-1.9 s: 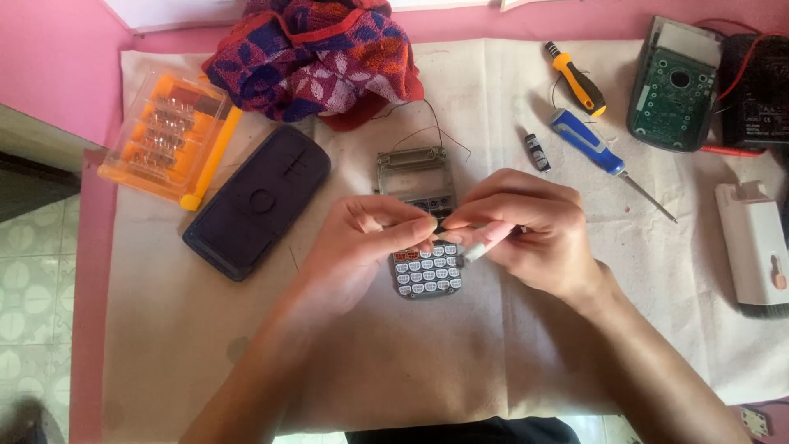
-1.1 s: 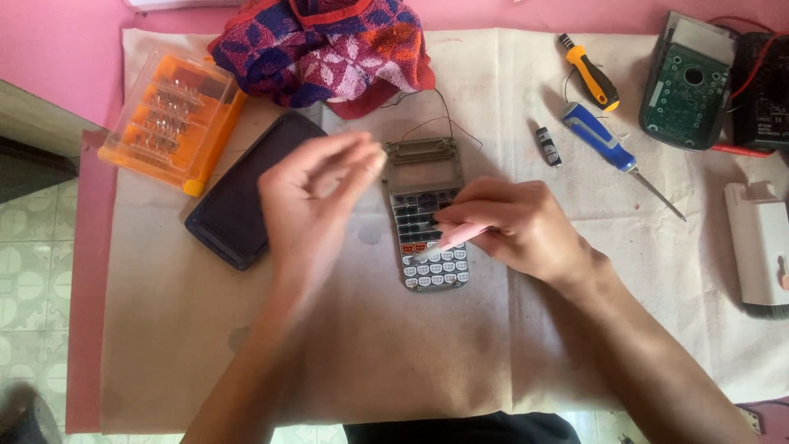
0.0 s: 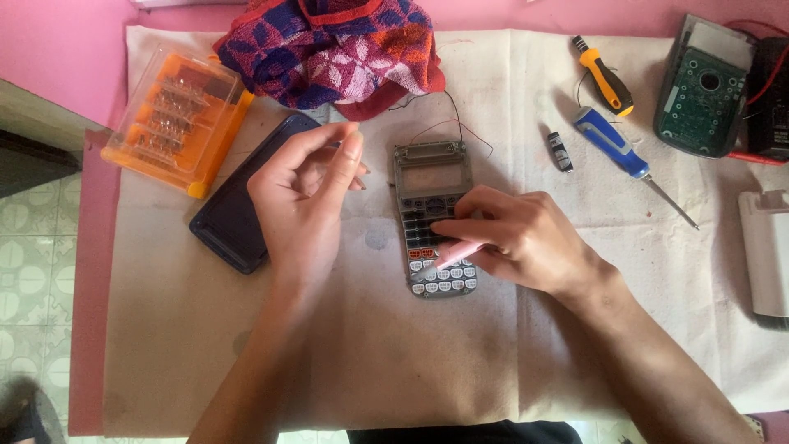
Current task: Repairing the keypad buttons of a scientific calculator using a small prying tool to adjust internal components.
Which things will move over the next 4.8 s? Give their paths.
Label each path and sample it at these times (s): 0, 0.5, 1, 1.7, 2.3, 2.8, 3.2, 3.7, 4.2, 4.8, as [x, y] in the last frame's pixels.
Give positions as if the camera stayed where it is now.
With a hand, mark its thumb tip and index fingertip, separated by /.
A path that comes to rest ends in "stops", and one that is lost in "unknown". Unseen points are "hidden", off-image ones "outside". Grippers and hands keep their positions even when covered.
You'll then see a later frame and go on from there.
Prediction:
pink-handled craft knife: [451, 254] [452, 262] [486, 263] [473, 278] [461, 261] [451, 258] [520, 191] [501, 179] [499, 181] [487, 184]
left hand: [362, 139]/[353, 124] [356, 137]/[356, 126] [433, 216]/[437, 195] [428, 248]/[438, 215] [428, 253]/[438, 220] [428, 254]/[437, 227] [432, 237]/[441, 218] [441, 216]/[434, 234] [448, 220]/[439, 232] [434, 226]/[435, 217]
right hand: [451, 242]/[438, 230] [455, 251]/[443, 237] [484, 253]/[459, 237] [459, 282]/[444, 233] [464, 251]/[447, 239] [454, 245]/[451, 246] [520, 200]/[495, 191] [481, 197]/[502, 226] [473, 206]/[514, 223] [465, 228]/[492, 221]

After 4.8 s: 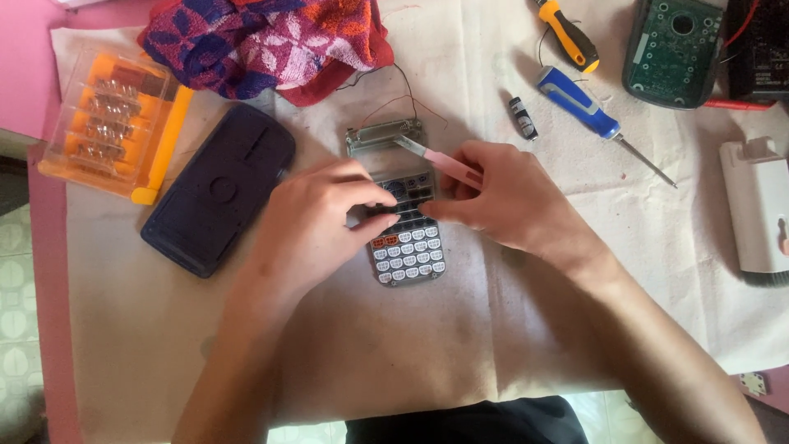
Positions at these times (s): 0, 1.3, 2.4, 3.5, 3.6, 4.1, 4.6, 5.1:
pink-handled craft knife: [444, 163] [439, 168] [391, 183] [379, 198] [380, 193] [372, 196] [462, 193] [469, 191]
small black calculator key: hidden [407, 216] [362, 161] [354, 163] [357, 163] [339, 157] [408, 220] [409, 194]
left hand: [392, 213]/[391, 203] [398, 223]/[404, 199] [355, 175]/[353, 172] [357, 166]/[362, 164] [360, 168]/[365, 163] [351, 160]/[367, 173] [419, 234]/[413, 225] [410, 199]/[411, 195]
right hand: [425, 212]/[452, 202] [416, 216]/[454, 200] [412, 201]/[392, 231] [394, 202]/[380, 256] [397, 204]/[383, 254] [395, 206]/[380, 258] [408, 220]/[406, 225] [411, 204]/[414, 192]

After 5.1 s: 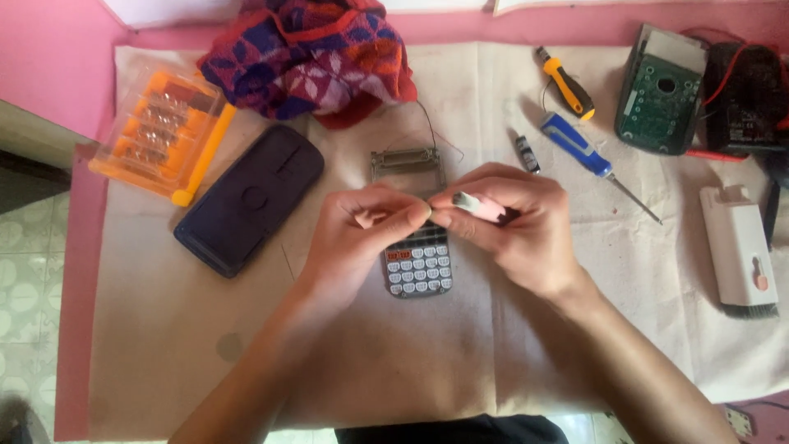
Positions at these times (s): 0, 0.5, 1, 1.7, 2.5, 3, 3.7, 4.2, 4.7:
pink-handled craft knife: [483, 208] [473, 203] [495, 173] [447, 223] [433, 228] [450, 222] [445, 260] [433, 274] [427, 281]
small black calculator key: [429, 208] [430, 204] [454, 181] hidden hidden hidden hidden hidden hidden
left hand: [428, 214]/[429, 211] [410, 189]/[420, 210] [406, 256]/[410, 239] [399, 248]/[401, 234] [377, 229]/[384, 211] [404, 254]/[414, 230] [384, 233]/[395, 207] [392, 240]/[402, 203] [396, 243]/[400, 202]
right hand: [431, 217]/[435, 206] [441, 201]/[441, 201] [456, 191]/[462, 172] [434, 242]/[430, 232] [428, 242]/[417, 230] [449, 237]/[435, 234] [451, 256]/[434, 237] [448, 264]/[435, 240] [430, 280]/[429, 228]

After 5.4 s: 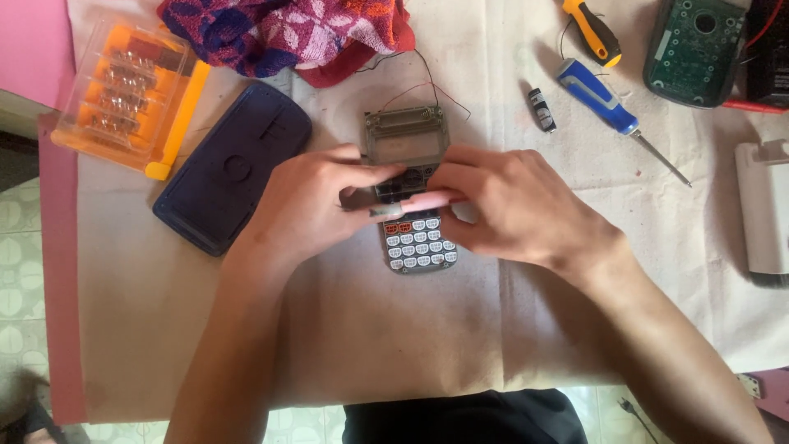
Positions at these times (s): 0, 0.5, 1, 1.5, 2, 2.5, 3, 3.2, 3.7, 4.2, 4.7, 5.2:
pink-handled craft knife: [422, 202] [419, 189] [464, 160] [449, 153] [433, 155] [398, 179] [393, 185] [396, 179] [396, 188] [547, 142] [518, 188] [511, 164]
small black calculator key: hidden hidden hidden [446, 207] [367, 142] [369, 141] [364, 141] [373, 145] [368, 143] [372, 151] [443, 193] [436, 177]
left hand: [390, 206]/[401, 167] [394, 215]/[398, 164] [406, 223]/[406, 151] [438, 210]/[433, 196] [359, 153]/[377, 143] [374, 153]/[396, 149] [373, 144]/[379, 159] [387, 148]/[389, 160] [381, 146]/[383, 163] [372, 158]/[380, 157] [434, 201]/[441, 201] [437, 189]/[437, 196]
right hand: [448, 211]/[419, 201] [427, 206]/[406, 184] [453, 194]/[478, 199] [447, 199]/[414, 195] [453, 164]/[406, 198] [415, 183]/[393, 227] [418, 195]/[394, 242] [421, 187]/[401, 235] [420, 194]/[401, 244] [474, 211]/[478, 221] [437, 200]/[447, 178] [441, 178]/[445, 173]

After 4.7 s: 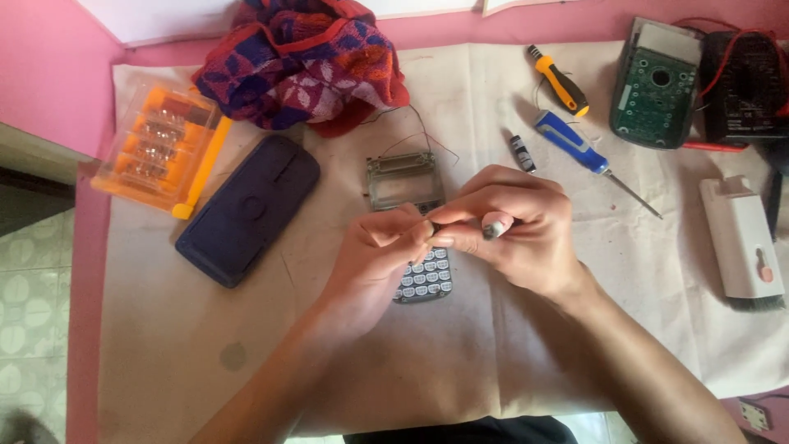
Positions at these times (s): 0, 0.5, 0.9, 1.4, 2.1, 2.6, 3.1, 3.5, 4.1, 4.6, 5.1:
pink-handled craft knife: [497, 223] [490, 203] [482, 211] [454, 228] [446, 255] [471, 242] [469, 257] [458, 261] [448, 257] [441, 256] [438, 249]
small black calculator key: [434, 228] [428, 214] [428, 212] hidden hidden hidden hidden hidden hidden hidden hidden
left hand: [428, 235]/[434, 235] [429, 225]/[430, 231] [426, 214]/[423, 213] [390, 189]/[392, 199] [404, 216]/[403, 218] [408, 253]/[418, 243] [412, 251]/[428, 238] [403, 236]/[415, 221] [402, 248]/[418, 240] [410, 249]/[413, 243] [421, 251]/[425, 248]
right hand: [428, 234]/[437, 215] [432, 216]/[435, 211] [432, 216]/[435, 212] [435, 230]/[430, 230] [444, 242]/[435, 240] [474, 239]/[452, 236] [493, 242]/[444, 240] [479, 250]/[436, 244] [446, 256]/[438, 249] [438, 249]/[435, 253] [447, 250]/[445, 246]

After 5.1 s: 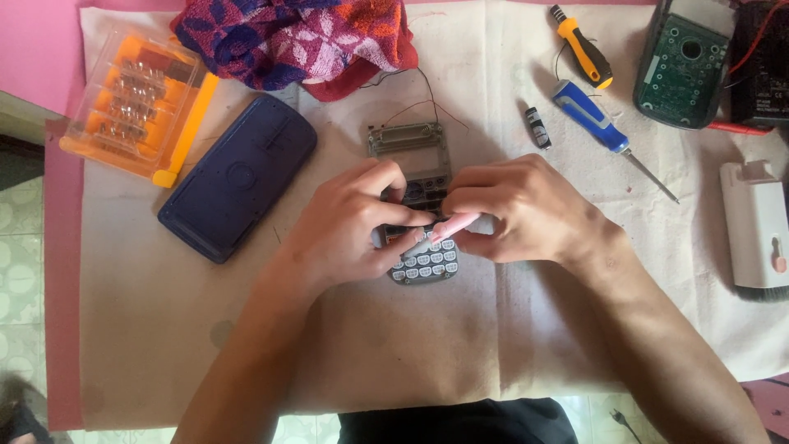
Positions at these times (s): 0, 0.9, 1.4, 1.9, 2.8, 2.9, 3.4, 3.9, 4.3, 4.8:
pink-handled craft knife: [446, 228] [466, 192] [483, 160] [466, 168] [403, 203] [402, 196] [388, 210] [475, 191] [493, 217] [555, 118]
small black calculator key: hidden hidden [455, 210] [433, 205] [370, 164] [372, 164] [342, 152] [392, 170] [432, 216] [486, 146]
left hand: [429, 230]/[432, 226] [419, 231]/[435, 222] [465, 240]/[438, 200] [436, 208]/[438, 199] [377, 167]/[383, 166] [380, 170]/[381, 171] [338, 153]/[357, 154] [394, 177]/[401, 183] [428, 213]/[425, 225] [378, 164]/[366, 211]
right hand: [455, 229]/[454, 225] [456, 212]/[452, 204] [460, 208]/[438, 201] [439, 201]/[429, 207] [420, 218]/[403, 259] [422, 209]/[404, 253] [406, 222]/[408, 265] [441, 232]/[444, 232] [434, 217]/[440, 204] [495, 138]/[488, 151]

